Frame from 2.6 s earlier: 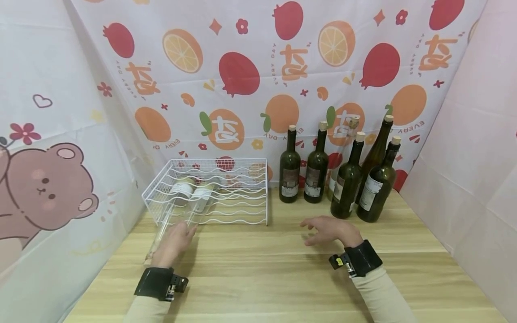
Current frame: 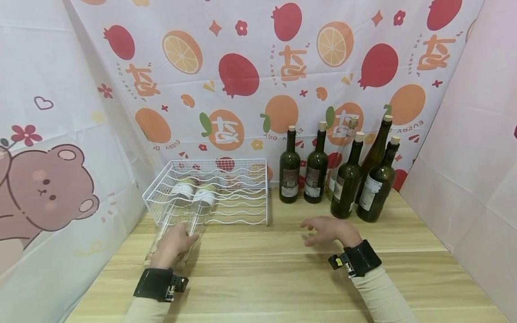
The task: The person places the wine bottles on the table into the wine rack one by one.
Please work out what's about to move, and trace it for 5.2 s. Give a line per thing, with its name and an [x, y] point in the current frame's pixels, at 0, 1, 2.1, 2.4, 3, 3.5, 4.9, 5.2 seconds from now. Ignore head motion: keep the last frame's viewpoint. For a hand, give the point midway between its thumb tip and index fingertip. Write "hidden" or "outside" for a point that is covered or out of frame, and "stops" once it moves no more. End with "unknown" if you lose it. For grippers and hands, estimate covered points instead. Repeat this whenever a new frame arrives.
dark green corked wine bottle: [347, 183] [347, 183] [347, 183] [347, 183] [347, 183] [347, 183] [345, 185] [335, 187]
left hand: [177, 239] [178, 239] [204, 223] [226, 226] [242, 239] stops

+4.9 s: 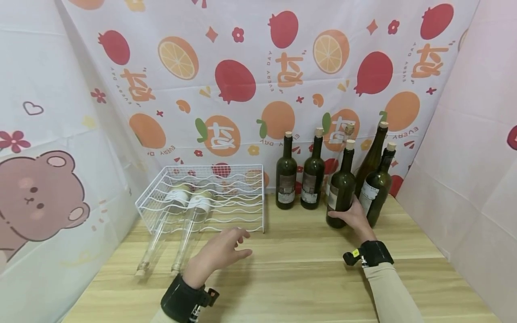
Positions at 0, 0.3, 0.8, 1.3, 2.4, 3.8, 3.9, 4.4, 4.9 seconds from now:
dark green corked wine bottle: [342, 190] [333, 193] [313, 203] [301, 218] [280, 234] [263, 246] [261, 247] [244, 243] [227, 241]
left hand: [236, 248] [236, 247] [234, 233] [234, 226] [237, 240] [224, 261] [223, 261] [201, 261] [183, 262]
right hand: [326, 202] [320, 203] [310, 212] [304, 217] [286, 231] [270, 242] [269, 243] [276, 233] [281, 230]

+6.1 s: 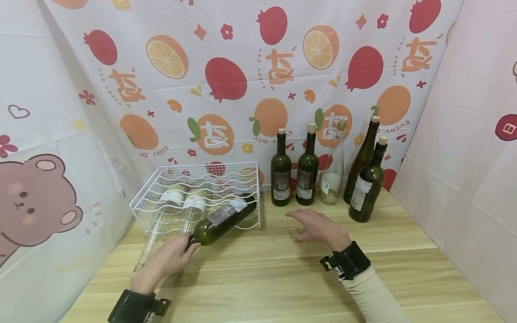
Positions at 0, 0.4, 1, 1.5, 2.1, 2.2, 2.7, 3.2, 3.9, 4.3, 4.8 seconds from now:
dark green corked wine bottle: [221, 222] [222, 218] [221, 213] [221, 210] stops
left hand: [182, 248] [187, 246] [190, 243] [194, 237] [193, 235] [193, 236] [196, 238] [201, 238] stops

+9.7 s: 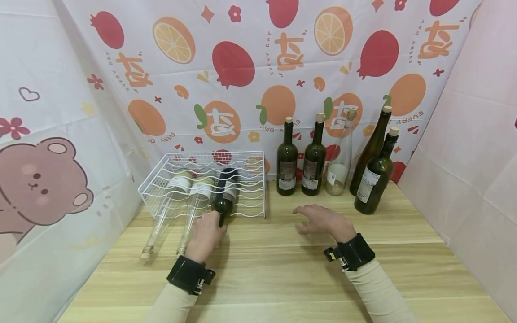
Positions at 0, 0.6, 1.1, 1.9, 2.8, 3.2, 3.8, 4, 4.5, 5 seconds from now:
left hand: [206, 228] [207, 229] [208, 231] [206, 227] [207, 229] [207, 229] [228, 215] [241, 224] [246, 237] [248, 242]
right hand: [282, 223] [281, 224] [281, 224] [281, 225] [281, 225] [285, 222] [332, 202] [344, 200] [367, 201] [356, 197]

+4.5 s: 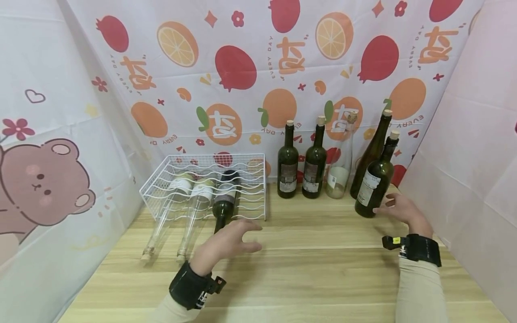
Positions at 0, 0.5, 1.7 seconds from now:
right hand: [367, 204] [357, 200] [353, 198]

